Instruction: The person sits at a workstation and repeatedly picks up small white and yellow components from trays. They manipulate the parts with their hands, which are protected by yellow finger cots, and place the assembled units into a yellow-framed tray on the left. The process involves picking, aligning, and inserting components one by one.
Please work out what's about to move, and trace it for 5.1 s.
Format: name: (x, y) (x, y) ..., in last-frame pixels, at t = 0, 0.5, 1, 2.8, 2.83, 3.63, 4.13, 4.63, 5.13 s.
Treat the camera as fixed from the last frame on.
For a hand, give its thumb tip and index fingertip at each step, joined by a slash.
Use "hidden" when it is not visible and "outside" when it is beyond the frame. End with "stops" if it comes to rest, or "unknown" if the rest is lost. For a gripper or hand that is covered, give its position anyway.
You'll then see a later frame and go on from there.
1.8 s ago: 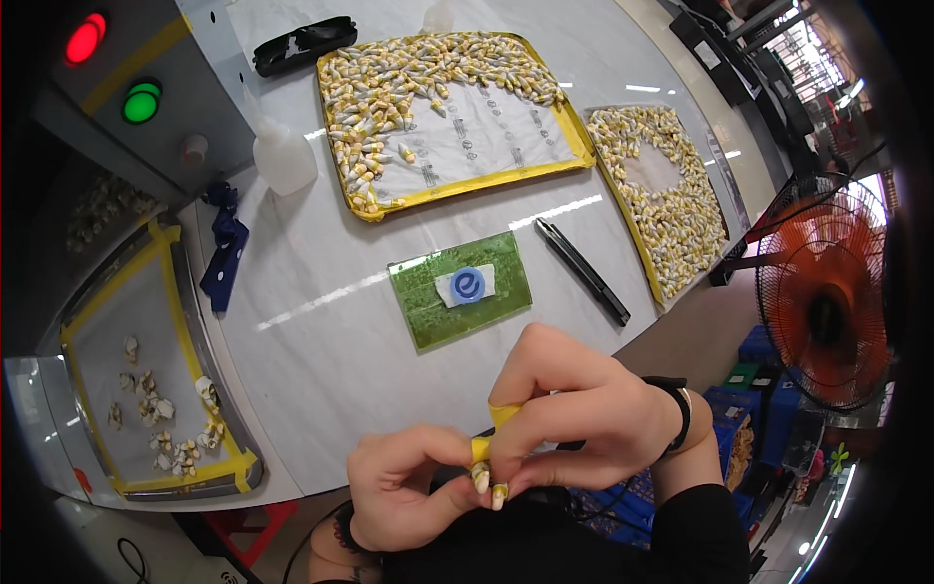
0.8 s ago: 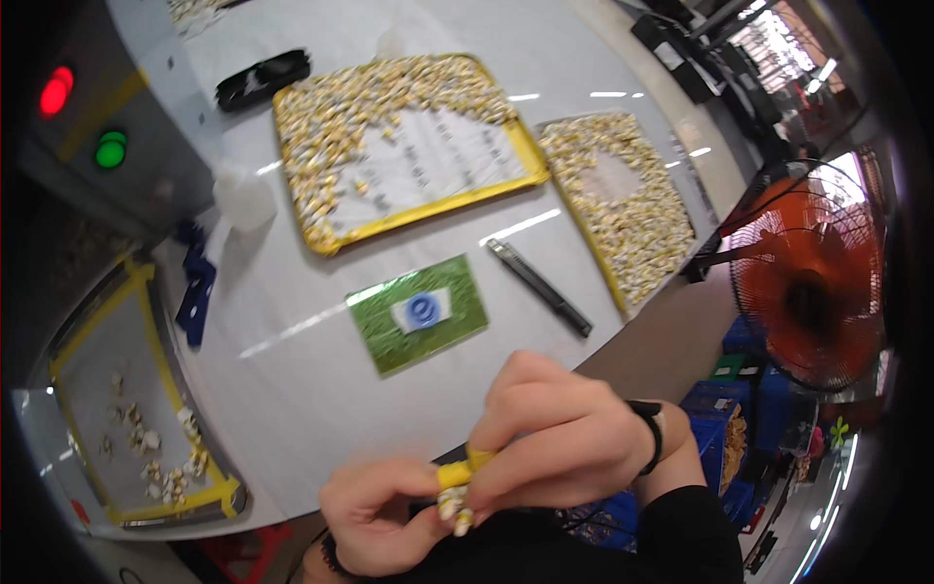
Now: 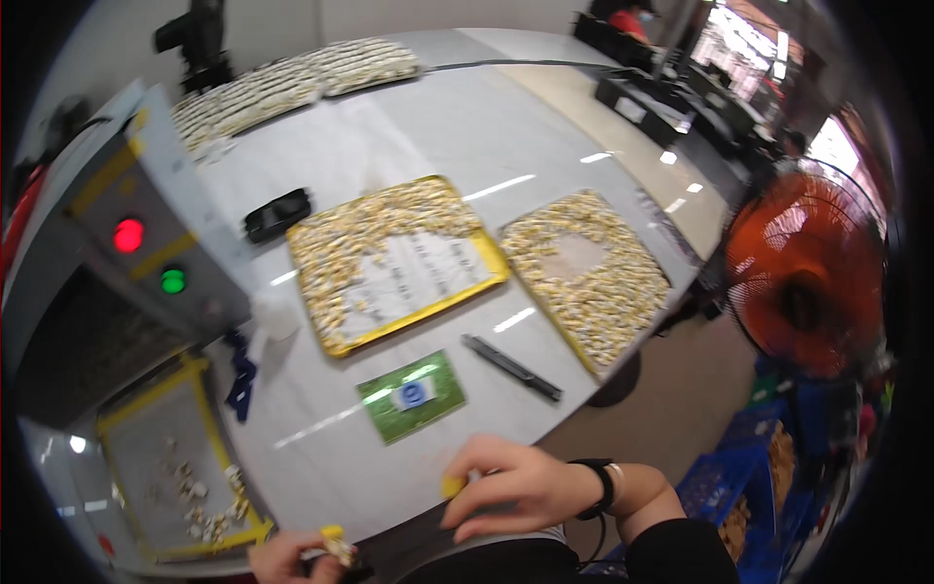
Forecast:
white and yellow figurine torso: (340, 550) (114, 399) hidden hidden hidden hidden hidden hidden hidden
left hand: (330, 547)/(331, 535) (132, 409)/(116, 381) (118, 357)/(112, 342) (378, 510)/(422, 521) (378, 510)/(423, 522) (395, 511)/(428, 529) (389, 512)/(427, 525) (413, 534)/(414, 493) (434, 540)/(416, 509)
right hand: (467, 534)/(460, 519) (513, 486)/(516, 473) (501, 357)/(504, 344) (404, 493)/(392, 492) (403, 493)/(393, 493) (420, 504)/(398, 502) (409, 512)/(398, 507) (431, 511)/(405, 500) (433, 523)/(415, 510)

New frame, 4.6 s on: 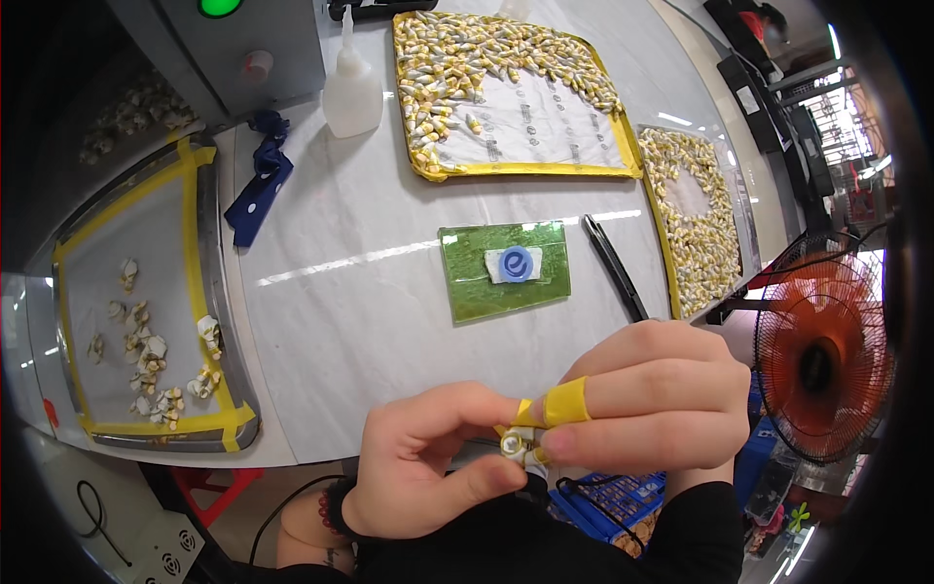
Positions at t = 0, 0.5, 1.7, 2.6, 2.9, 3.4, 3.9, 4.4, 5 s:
white and yellow figurine torso: (517, 445) (515, 459) (418, 465) (427, 470) (445, 453) (480, 458) (501, 456) (502, 457) (512, 462)
small white and yellow figurine limb: hidden hidden hidden hidden hidden (500, 445) (523, 441) hidden hidden
left hand: (522, 473)/(530, 408) (532, 480)/(516, 431) (424, 497)/(427, 435) (452, 492)/(416, 435) (471, 474)/(431, 425) (506, 471)/(478, 437) (528, 476)/(500, 424) (506, 473)/(512, 425) (516, 479)/(528, 448)
right hand: (578, 446)/(563, 427) (575, 463)/(573, 445) (665, 185)/(669, 172) (549, 270)/(542, 264) (538, 304)/(539, 297) (509, 455)/(519, 443) (528, 446)/(536, 438) (535, 462)/(537, 445) (535, 483)/(539, 459)

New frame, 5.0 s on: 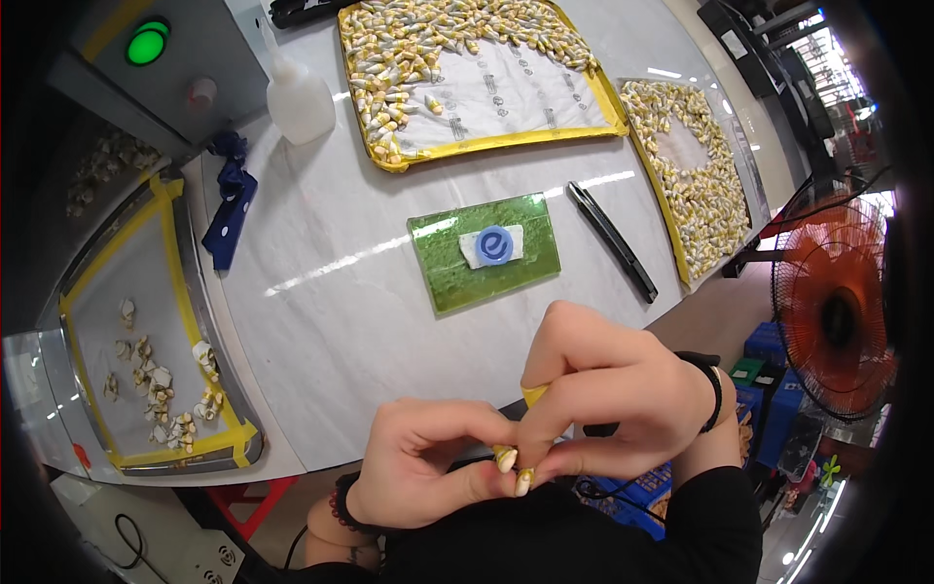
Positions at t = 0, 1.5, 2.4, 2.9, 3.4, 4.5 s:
left hand: (514, 479)/(526, 445) (145, 183)/(132, 165) (116, 467)/(113, 444) (346, 565)/(384, 548) (306, 436)/(353, 455) (290, 416)/(317, 447)
right hand: (533, 483)/(533, 459) (649, 368)/(655, 358) (633, 122)/(635, 112) (559, 61)/(546, 53) (571, 357)/(573, 347) unknown

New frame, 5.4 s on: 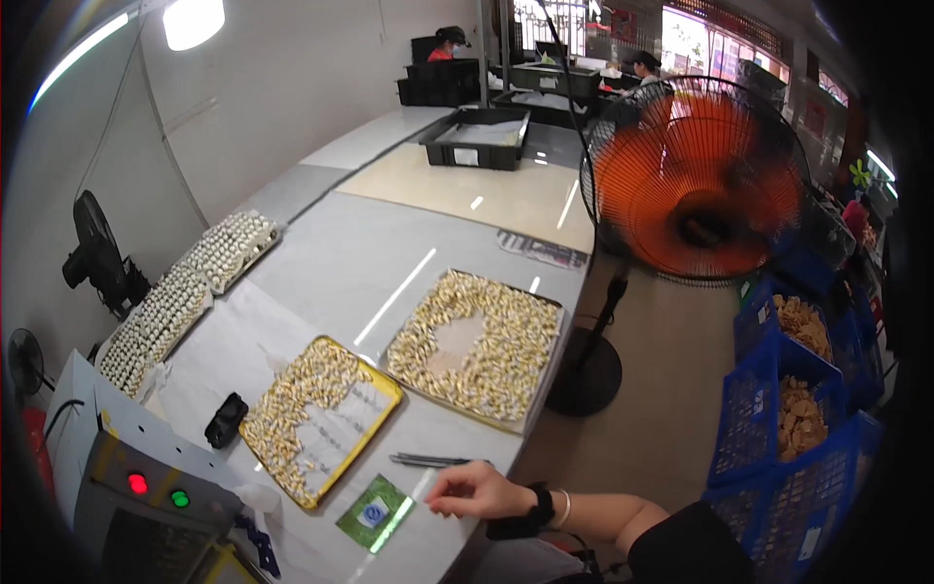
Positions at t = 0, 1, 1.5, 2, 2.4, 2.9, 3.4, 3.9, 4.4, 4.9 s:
small white and yellow figurine limb: hidden (420, 484) hidden hidden hidden hidden outside outside outside outside
right hand: (432, 505)/(427, 504) (424, 494)/(416, 485) (385, 501)/(385, 499) (369, 558)/(354, 561) (367, 574)/(354, 578) (382, 580)/(360, 576) (483, 333)/(482, 329) (402, 477)/(383, 480) (388, 507)/(380, 507) outside

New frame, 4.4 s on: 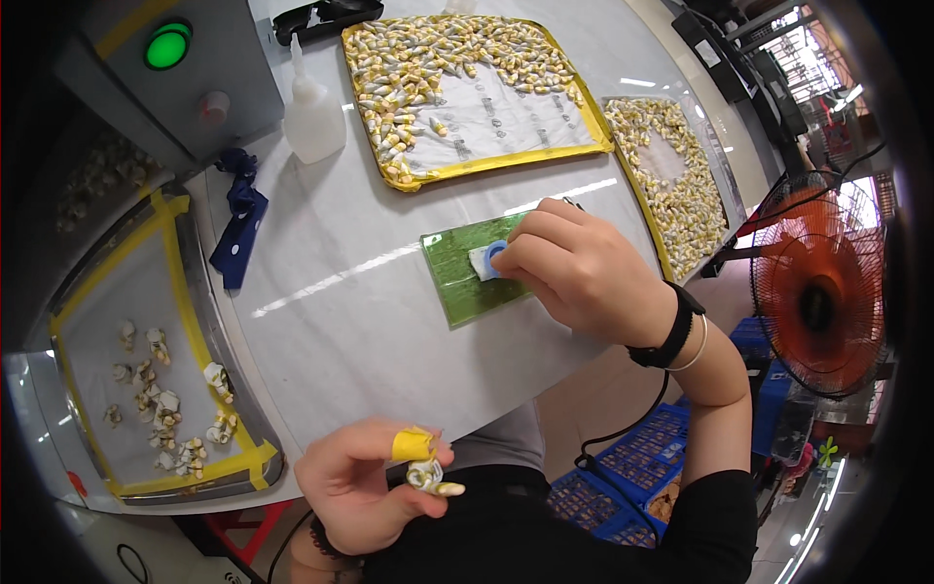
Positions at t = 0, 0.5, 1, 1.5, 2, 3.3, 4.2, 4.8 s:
white and yellow figurine torso: (425, 474) (458, 488) (483, 489) (467, 476) (480, 485) (207, 399) stops
white and yellow figurine torso: hidden hidden hidden hidden hidden hidden (395, 499) (448, 444)
small white and yellow figurine limb: (450, 489) (487, 497) (509, 494) (496, 493) hidden hidden hidden hidden
left hand: (448, 510)/(419, 445) (489, 503)/(452, 469) (495, 497)/(460, 479) (499, 479)/(451, 445) (483, 501)/(475, 466) outside (381, 533)/(423, 477) (399, 430)/(468, 430)
right hand: (526, 271)/(519, 264) (504, 448)/(504, 442) (494, 470)/(515, 468) (507, 466)/(501, 460) (500, 492)/(500, 474) (529, 95)/(523, 84) (542, 237)/(527, 225) (529, 303)/(512, 293)

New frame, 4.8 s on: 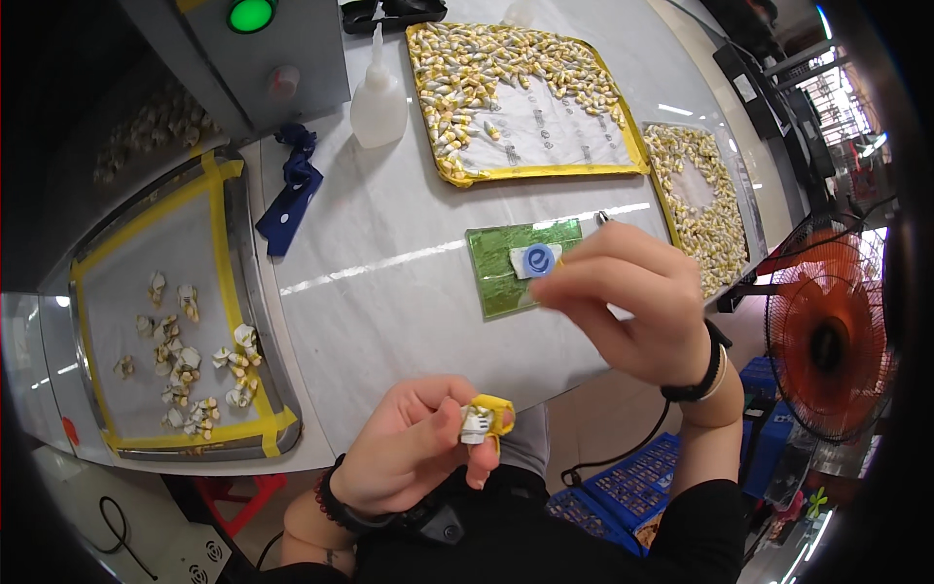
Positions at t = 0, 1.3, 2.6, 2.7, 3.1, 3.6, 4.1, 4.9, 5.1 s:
white and yellow figurine torso: (476, 425) (448, 497) (461, 462) (452, 463) (464, 450) (500, 475) (506, 477) (500, 474) (500, 471)
small white and yellow figurine limb: hidden (455, 514) (480, 479) (472, 478) (497, 460) (532, 481) (539, 483) hidden hidden
left hand: (433, 405)/(495, 415) (437, 521)/(456, 476) (456, 489)/(467, 434) (450, 488)/(461, 433) (487, 471)/(460, 421) (513, 489)/(500, 457) (516, 488)/(499, 455) (500, 495)/(507, 466) (503, 491)/(508, 464)
right hand: (563, 302)/(552, 289) (683, 166)/(687, 161) (578, 272)/(569, 263) (575, 271)/(566, 261) (568, 322)/(559, 302) (526, 447)/(536, 445) (528, 457)/(536, 448) (517, 492)/(519, 472) (514, 490)/(519, 468)

